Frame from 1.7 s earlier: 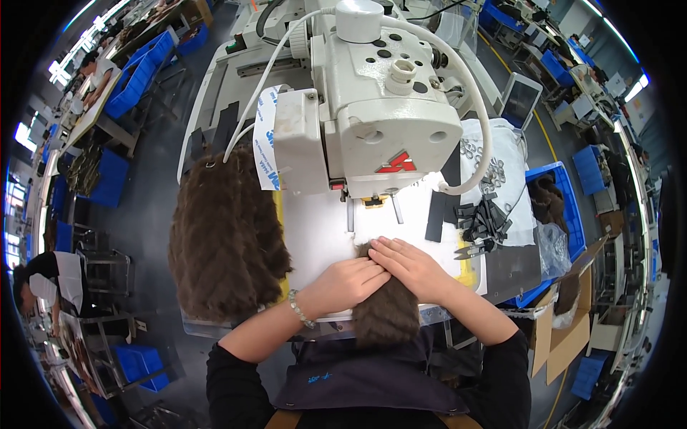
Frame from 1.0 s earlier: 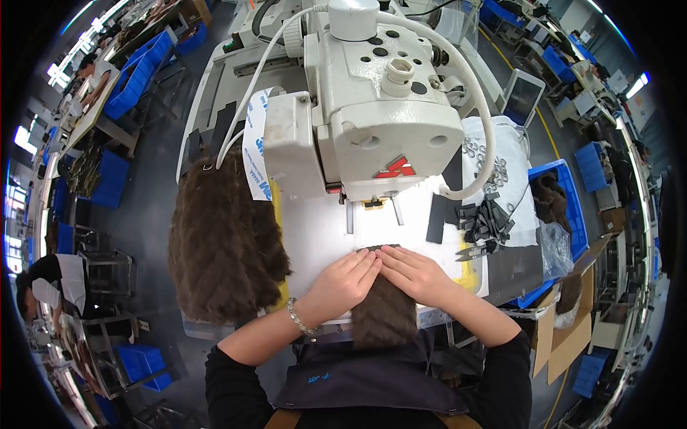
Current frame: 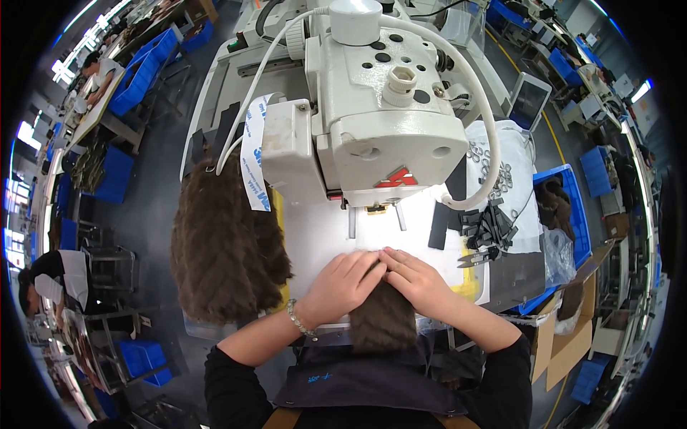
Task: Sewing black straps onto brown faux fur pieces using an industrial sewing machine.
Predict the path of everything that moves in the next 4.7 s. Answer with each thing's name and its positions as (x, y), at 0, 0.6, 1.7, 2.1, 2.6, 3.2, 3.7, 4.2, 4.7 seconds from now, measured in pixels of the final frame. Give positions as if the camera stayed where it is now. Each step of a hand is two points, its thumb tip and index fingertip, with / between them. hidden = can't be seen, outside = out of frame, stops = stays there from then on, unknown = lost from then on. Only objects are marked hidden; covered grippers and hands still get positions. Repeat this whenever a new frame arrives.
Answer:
brown faux fur strip: (383, 307) (383, 306) (383, 283) stops
left hand: (365, 283)/(379, 264) (368, 284)/(377, 267) (364, 232)/(371, 220) (360, 232)/(368, 219) (355, 234)/(363, 221) (352, 233)/(363, 220) (349, 236)/(358, 222) (355, 234)/(358, 223) (355, 233)/(360, 222)
right hand: (395, 285)/(389, 274) (398, 286)/(388, 270) (390, 233)/(387, 225) (388, 230)/(387, 225) (385, 233)/(383, 226) (389, 231)/(392, 228) (390, 230)/(386, 220) (396, 231)/(393, 222) (396, 235)/(391, 220)

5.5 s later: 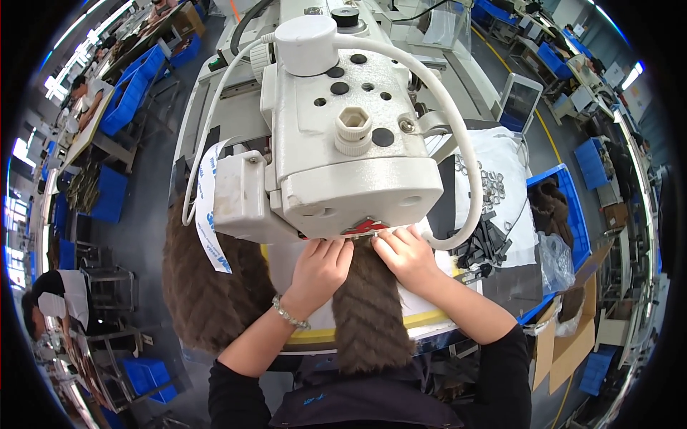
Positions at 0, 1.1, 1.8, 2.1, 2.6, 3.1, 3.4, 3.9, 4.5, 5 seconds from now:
right hand: (385, 252)/(378, 240) (387, 250)/(380, 238) (382, 251)/(380, 247) (383, 252)/(382, 250) (384, 252)/(381, 246) (386, 250)/(380, 243) (383, 247)/(377, 239) (385, 252)/(382, 247) (378, 246)/(372, 241) (375, 242)/(378, 235)

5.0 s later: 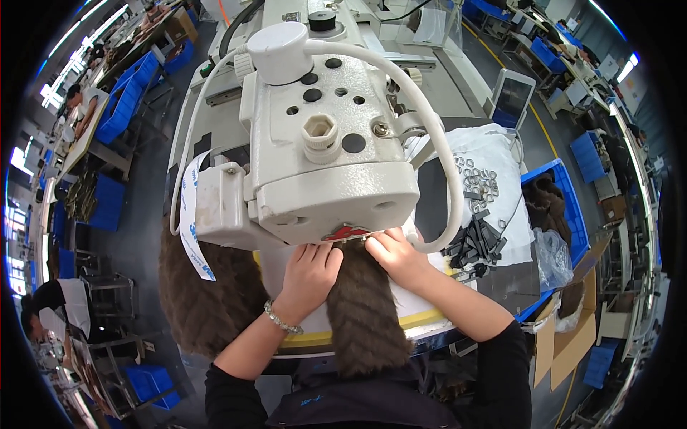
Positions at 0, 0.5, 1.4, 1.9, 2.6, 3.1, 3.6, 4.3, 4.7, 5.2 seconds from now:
left hand: (331, 262)/(330, 260) (329, 262)/(330, 259) (330, 261)/(330, 258) (330, 262)/(330, 259) (331, 262)/(331, 259) (328, 269)/(333, 256) (368, 266)/(377, 249) (357, 263)/(368, 251) stops
right hand: (367, 245)/(370, 238) (367, 243)/(369, 241) (377, 246)/(370, 243) (380, 248)/(373, 242) (380, 252)/(375, 245) (376, 273)/(370, 263) (376, 296)/(369, 280) (375, 294)/(368, 279) (376, 293)/(367, 279) (381, 296)/(374, 284)

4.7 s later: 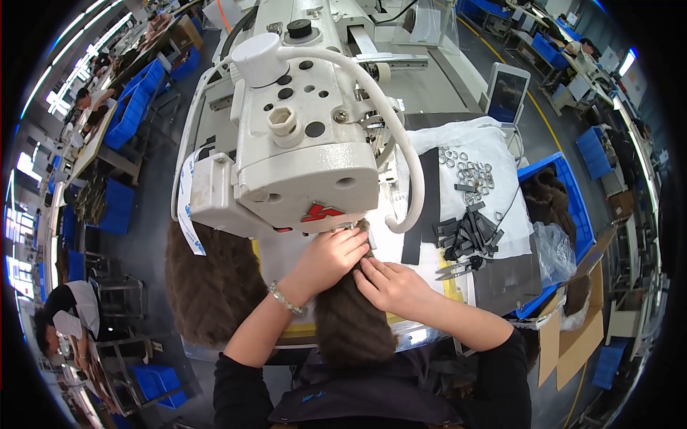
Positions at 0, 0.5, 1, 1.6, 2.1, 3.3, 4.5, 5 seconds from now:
left hand: (354, 257)/(363, 246) (356, 258)/(368, 245) (340, 281)/(353, 267) (345, 302)/(356, 291) (349, 313)/(360, 302) (369, 299)/(363, 291) (345, 282)/(347, 262) (330, 271)/(329, 259)
right hand: (372, 286)/(363, 271) (376, 289)/(370, 276) (383, 293)/(371, 279) (351, 263)/(328, 249) (357, 262)/(343, 252) (368, 262)/(355, 255) (377, 288)/(357, 273) (457, 202)/(448, 192)

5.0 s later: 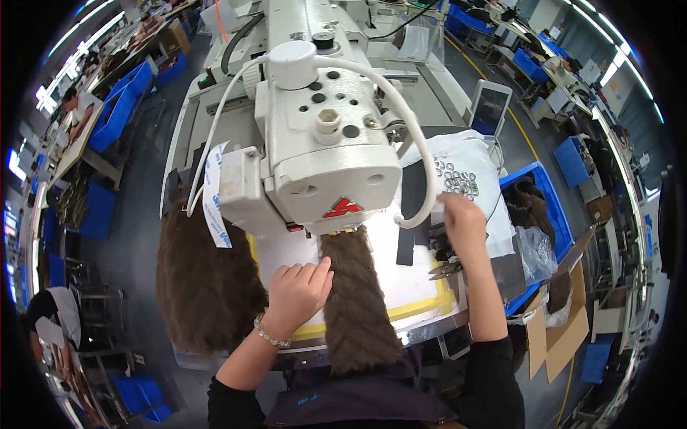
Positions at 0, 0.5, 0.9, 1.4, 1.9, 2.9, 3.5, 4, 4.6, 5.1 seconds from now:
short black strap: hidden (452, 199) (437, 211) (350, 289) (358, 293) (346, 275) (345, 271) (354, 228) (346, 231) (350, 234)
small metal ring: hidden hidden hidden hidden (451, 180) (349, 267) (347, 279) (357, 232) (347, 238) (351, 244)
left hand: (328, 275)/(328, 263) (336, 285)/(337, 275) (343, 287)/(342, 272) (345, 294)/(344, 286) (352, 300)/(353, 301) (341, 294)/(346, 289) (343, 295)/(348, 288) (342, 294)/(350, 286) (345, 270)/(337, 242) (351, 266)/(342, 231)
right hand: (446, 209)/(439, 200) (453, 201)/(452, 196) (431, 215)/(431, 210) (356, 299)/(359, 291) (451, 184)/(452, 180) (355, 273)/(351, 251) (351, 282)/(348, 273) (362, 237)/(360, 230) (354, 243)/(353, 237) (356, 251)/(354, 243)

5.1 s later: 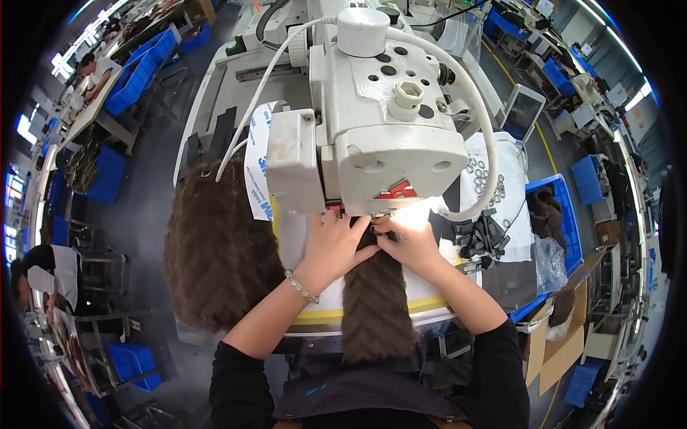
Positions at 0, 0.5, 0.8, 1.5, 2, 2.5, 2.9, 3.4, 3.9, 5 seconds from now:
right hand: (380, 237)/(379, 229) (381, 225)/(381, 214) (379, 225)/(377, 215) (380, 226)/(379, 218) (375, 232)/(377, 223) (374, 225)/(374, 219) (376, 221)/(379, 217) (375, 221)/(377, 215) (376, 222)/(379, 214) (381, 250)/(375, 219)

